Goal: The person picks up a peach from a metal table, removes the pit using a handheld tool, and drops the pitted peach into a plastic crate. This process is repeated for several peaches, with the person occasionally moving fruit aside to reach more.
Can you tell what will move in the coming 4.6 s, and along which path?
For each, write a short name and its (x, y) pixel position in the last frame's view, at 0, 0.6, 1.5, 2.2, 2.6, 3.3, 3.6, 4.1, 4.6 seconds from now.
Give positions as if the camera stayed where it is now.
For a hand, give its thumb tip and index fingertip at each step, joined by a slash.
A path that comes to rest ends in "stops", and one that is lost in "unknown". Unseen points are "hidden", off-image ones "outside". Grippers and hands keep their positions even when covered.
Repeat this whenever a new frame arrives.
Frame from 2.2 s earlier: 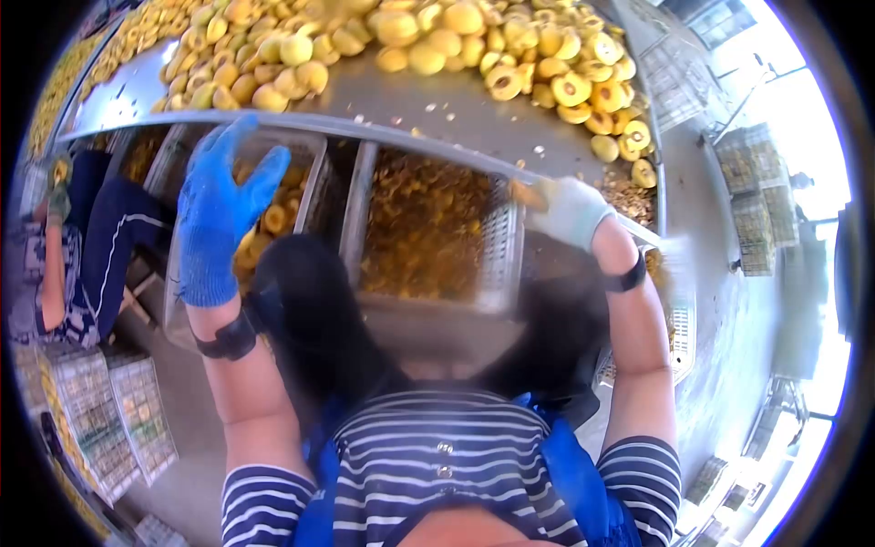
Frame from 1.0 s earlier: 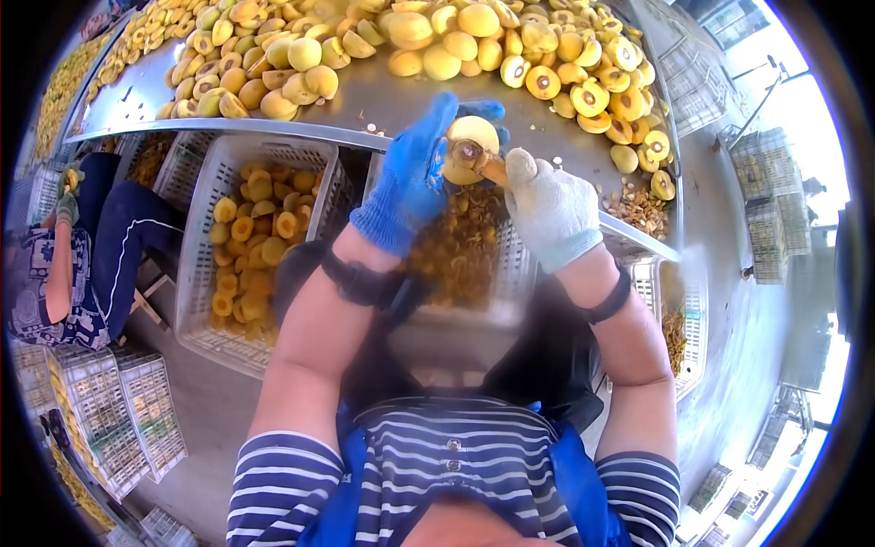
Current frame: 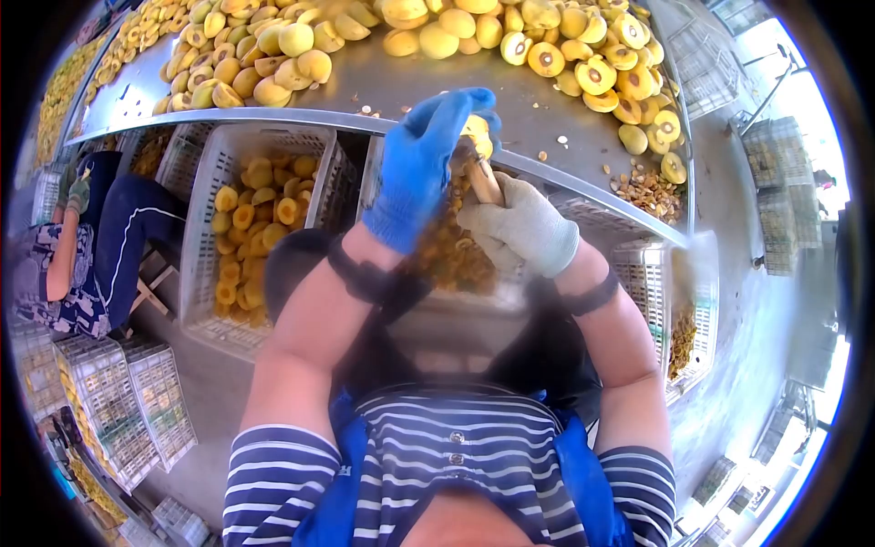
wooden-handled pitting tool: (481, 178) (472, 205) (433, 21) (484, 111) (471, 132) (461, 166) (462, 189) (659, 128) (699, 123)
yellow peach half: (473, 139) (482, 175) hidden hidden hidden hidden hidden hidden hidden
yellow peach half: hidden hidden hidden (429, 117) (422, 104) (459, 123) (484, 152) hidden hidden
left hand: (464, 97)/(490, 98) (493, 117)/(506, 135) (402, 63)/(403, 55) (429, 100)/(420, 59) (430, 85)/(435, 50) (469, 109)/(483, 87) (481, 138)/(494, 114) (282, 118)/(279, 94) (421, 70)/(428, 70)
right hand: (466, 210)/(474, 206) (456, 244)/(461, 239) (447, 23)/(442, 11) (450, 128)/(479, 98) (450, 156)/(481, 140) (427, 214)/(433, 213) (458, 221)/(447, 217) (661, 149)/(657, 131) (687, 127)/(687, 127)

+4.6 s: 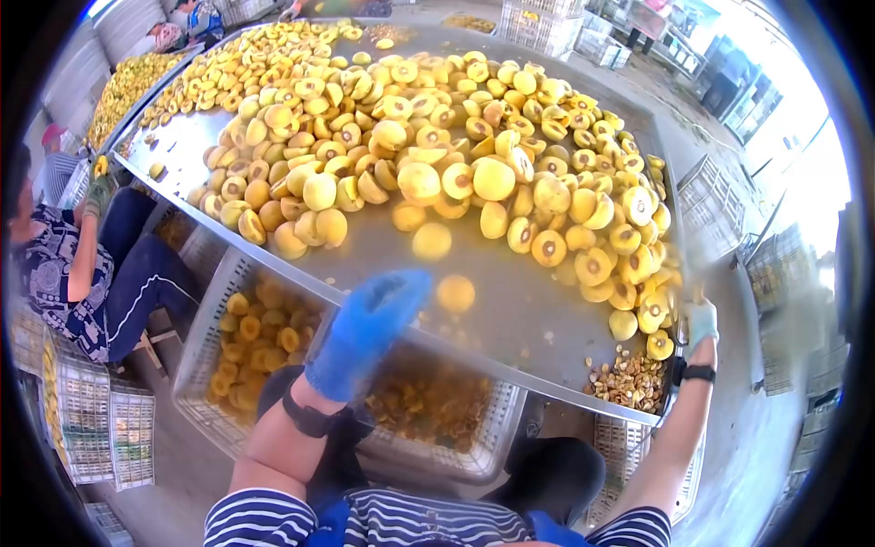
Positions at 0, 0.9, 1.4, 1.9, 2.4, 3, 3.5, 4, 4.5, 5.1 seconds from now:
wooden-handled pitting tool: (694, 291) (396, 184) (420, 289) (431, 365) (443, 375) (433, 388) (443, 385) (434, 394) (431, 425) (479, 425)
yellow peach half: hidden hidden (371, 326) (404, 349) (430, 348) (449, 368) (449, 358) (448, 367) (435, 401) hidden
left hand: (413, 284)/(422, 278) (410, 283)/(422, 271) (362, 323)/(366, 272) (406, 345)/(428, 307) (415, 318)/(441, 303) (465, 345)/(468, 344) (448, 333)/(458, 323) (460, 342)/(457, 326) (453, 383)/(469, 380) (481, 307)/(475, 279)
right hand: (682, 299)/(683, 297) (406, 191)/(403, 167) (393, 313)/(415, 292) (431, 386)/(448, 371) (435, 395)/(450, 381) (428, 410)/(436, 396) (433, 401)/(445, 387) (414, 407)/(426, 393) (420, 458)/(425, 450) (497, 427)/(503, 428)

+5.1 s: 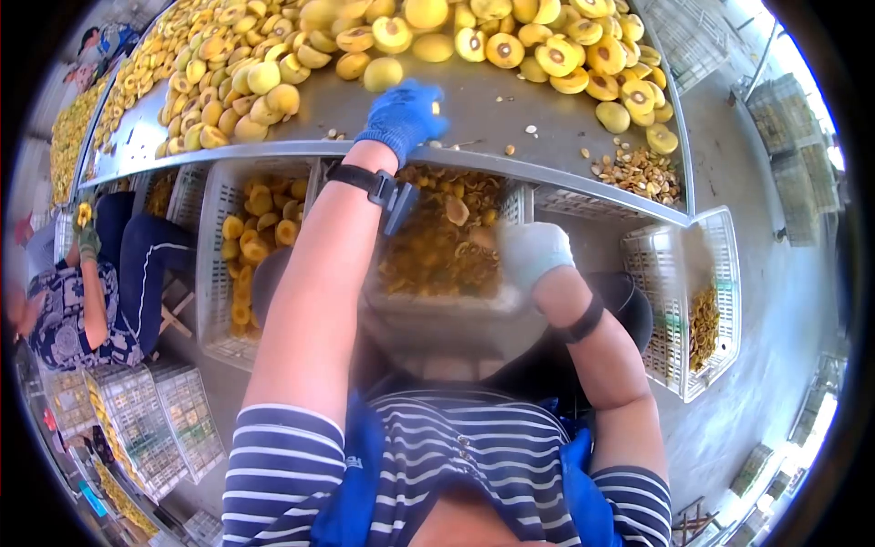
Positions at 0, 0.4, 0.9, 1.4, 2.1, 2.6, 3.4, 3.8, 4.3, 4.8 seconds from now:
wooden-handled pitting tool: (483, 238) (471, 182) (419, 177) (420, 210) (480, 190) (433, 162) (424, 196) (422, 212) (477, 236) (452, 197)
yellow peach half: (433, 108) (401, 134) (402, 134) (360, 155) hidden hidden hidden hidden hidden hidden
yellow peach half: (383, 74) (383, 74) (383, 74) (383, 74) (389, 81) (396, 144) (415, 156) (424, 176) (267, 212) hidden
yellow peach half: (283, 100) (283, 100) (283, 100) (283, 100) (283, 100) (283, 100) (283, 100) (283, 100) (283, 100) (301, 85)
left hand: (446, 113)/(434, 91) (385, 94)/(419, 93) (373, 102)/(406, 104) (327, 117)/(371, 101) (404, 82)/(390, 68) (370, 104)/(405, 97) (407, 113)/(426, 119) (435, 141)/(447, 149) (266, 166)/(249, 151) (305, 88)/(298, 75)
right hand: (503, 235)/(511, 237) (454, 206)/(479, 193) (405, 199)/(413, 182) (422, 261)/(424, 252) (481, 216)/(492, 201) (417, 191)/(438, 169) (413, 225)/(420, 214) (404, 248)/(411, 245) (488, 253)/(494, 234) (451, 223)/(466, 206)

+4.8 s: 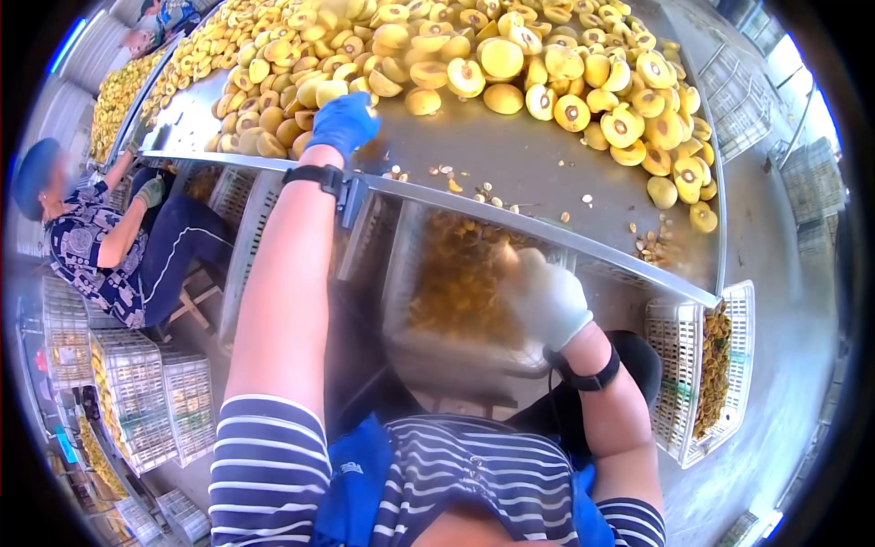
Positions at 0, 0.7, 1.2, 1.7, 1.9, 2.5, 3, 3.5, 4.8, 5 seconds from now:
wooden-handled pitting tool: (507, 257) (499, 229) (466, 253) (495, 269) (492, 266) (481, 229) (470, 229) (469, 242) (487, 248) (486, 231)
yellow peach half: (369, 112) (473, 208) (467, 215) hidden hidden hidden hidden hidden hidden hidden
yellow peach half: hidden (340, 158) (340, 158) (340, 158) (361, 150) (457, 209) (454, 195) (445, 205) hidden hidden
pale yellow peach half: (331, 93) (331, 93) (331, 93) (331, 93) (331, 93) (331, 93) (331, 93) (331, 93) (346, 127) (355, 128)
left hand: (373, 115)/(366, 100) (468, 180)/(490, 160) (448, 162)/(488, 174) (350, 138)/(328, 116) (371, 147)/(357, 130) (437, 154)/(474, 154) (427, 146)/(465, 153) (443, 160)/(473, 164) (372, 123)/(351, 110) (367, 132)/(363, 102)
right hand: (503, 282)/(519, 267) (476, 258)/(500, 237) (454, 283)/(460, 285) (504, 284)/(514, 269) (498, 281)/(514, 268) (457, 257)/(482, 245) (452, 253)/(465, 244) (442, 272)/(444, 267) (481, 269)/(501, 258) (467, 255)/(494, 244)

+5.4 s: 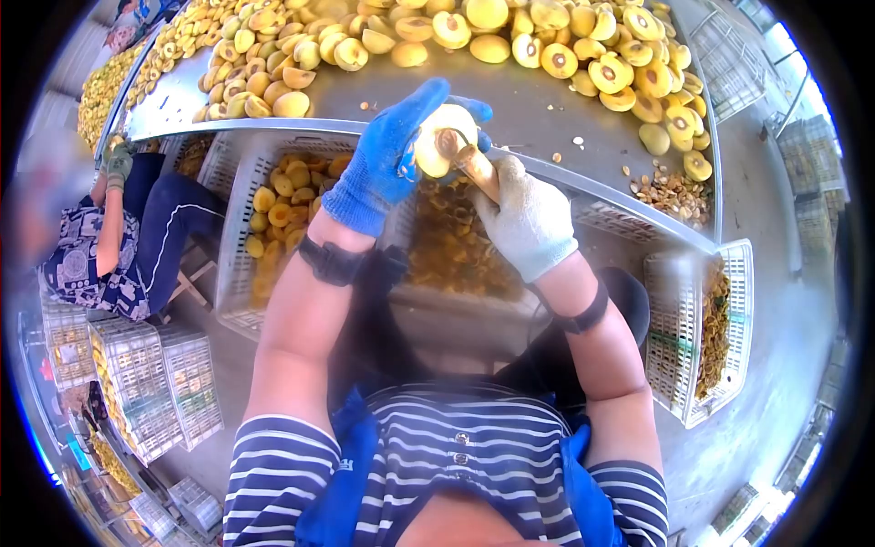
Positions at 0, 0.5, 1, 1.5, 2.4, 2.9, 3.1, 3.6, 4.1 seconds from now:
wooden-handled pitting tool: (477, 168) (471, 172) (478, 198) (498, 215) (650, 117) (673, 38) (657, 32) (600, 41) (580, 174)
pale yellow peach half: (444, 141) (442, 145) (472, 154) (443, 137) hidden hidden hidden hidden hidden
left hand: (439, 100)/(474, 99) (451, 139)/(471, 96) (470, 117)/(485, 117) (418, 105)/(466, 95) (467, 19)/outside outside outside (494, 26)/(481, 15) (487, 59)/(523, 68)
right hand: (476, 186)/(496, 173) (479, 194)/(492, 179) (459, 223)/(471, 219) (486, 253)/(488, 246) (654, 140)/(655, 126) (665, 40)/(674, 45) (649, 37)/(651, 36) (588, 49)/(595, 40) (566, 190)/(591, 159)

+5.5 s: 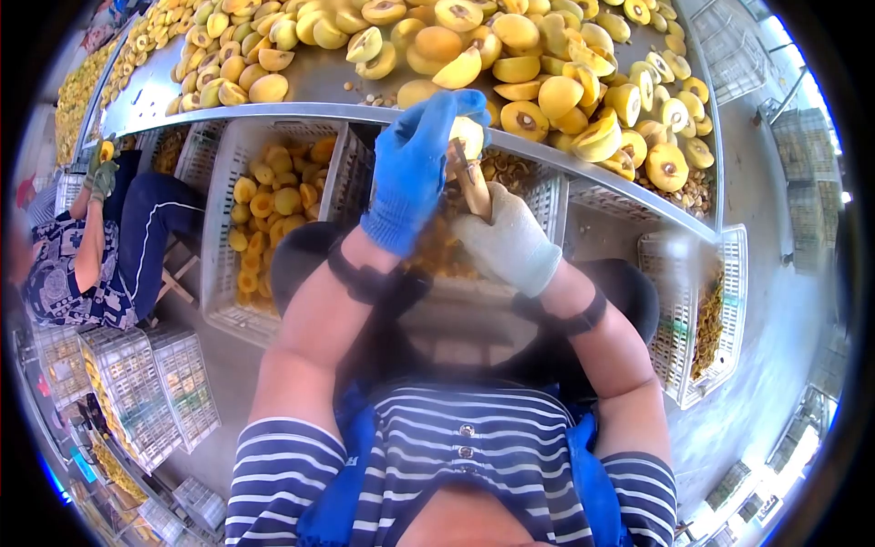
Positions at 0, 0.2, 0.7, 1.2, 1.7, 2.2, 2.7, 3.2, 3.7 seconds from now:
wooden-handled pitting tool: (472, 183) (472, 184) (466, 189) (457, 204) (457, 192) (439, 195) (447, 221) (483, 231) (532, 246)
yellow peach half: (465, 139) (472, 142) (469, 147) (467, 150) (465, 153) (463, 155) (469, 201) (427, 165) hidden
left hand: (449, 94)/(478, 98) (460, 91)/(483, 101) (484, 117)/(487, 120) (483, 134)/(479, 127) (470, 117)/(477, 126) (457, 119)/(468, 111) (492, 169)/(500, 175) (383, 101)/(450, 114) (438, 92)/(413, 55)
right hand: (454, 218)/(469, 211) (456, 219)/(468, 211) (448, 222)/(453, 219) (438, 238)/(438, 236) (432, 220)/(437, 206) (415, 223)/(414, 212) (428, 257)/(425, 243) (472, 278)/(476, 273) (542, 248)/(542, 241)

